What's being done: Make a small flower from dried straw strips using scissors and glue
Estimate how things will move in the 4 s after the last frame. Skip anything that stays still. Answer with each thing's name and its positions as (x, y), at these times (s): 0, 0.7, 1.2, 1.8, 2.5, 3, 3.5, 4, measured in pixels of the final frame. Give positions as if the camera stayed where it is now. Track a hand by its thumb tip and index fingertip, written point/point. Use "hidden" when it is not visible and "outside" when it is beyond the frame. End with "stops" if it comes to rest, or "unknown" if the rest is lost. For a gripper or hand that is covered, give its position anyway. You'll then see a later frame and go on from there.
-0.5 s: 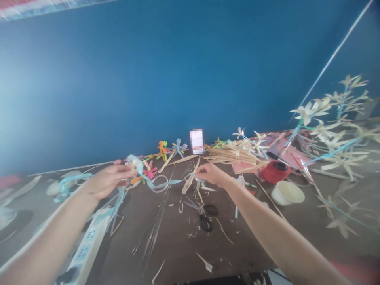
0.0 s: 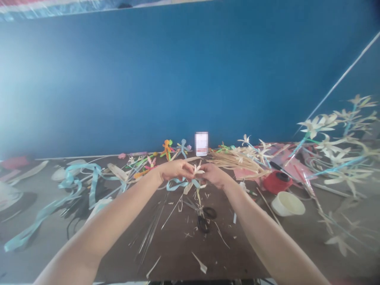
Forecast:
light blue ribbon strip: (178, 183) (192, 181) (194, 182) (166, 195) (176, 199) stops
small straw flower on a stem: (198, 171) (190, 174) (183, 175) (162, 158) (183, 158) (184, 155) (181, 156) (189, 160)
left hand: (194, 178)/(194, 180) (188, 183)/(187, 184) (183, 183)/(183, 185) (163, 166)/(161, 169) (183, 166)/(179, 168) (184, 164)/(182, 165) (184, 166)/(181, 168) (187, 171)/(187, 170)
right hand: (195, 175)/(193, 177) (199, 180)/(202, 184) (203, 179)/(207, 183) (216, 167)/(216, 170) (187, 166)/(185, 168) (198, 173)/(194, 177) (203, 174)/(200, 179) (212, 176)/(212, 180)

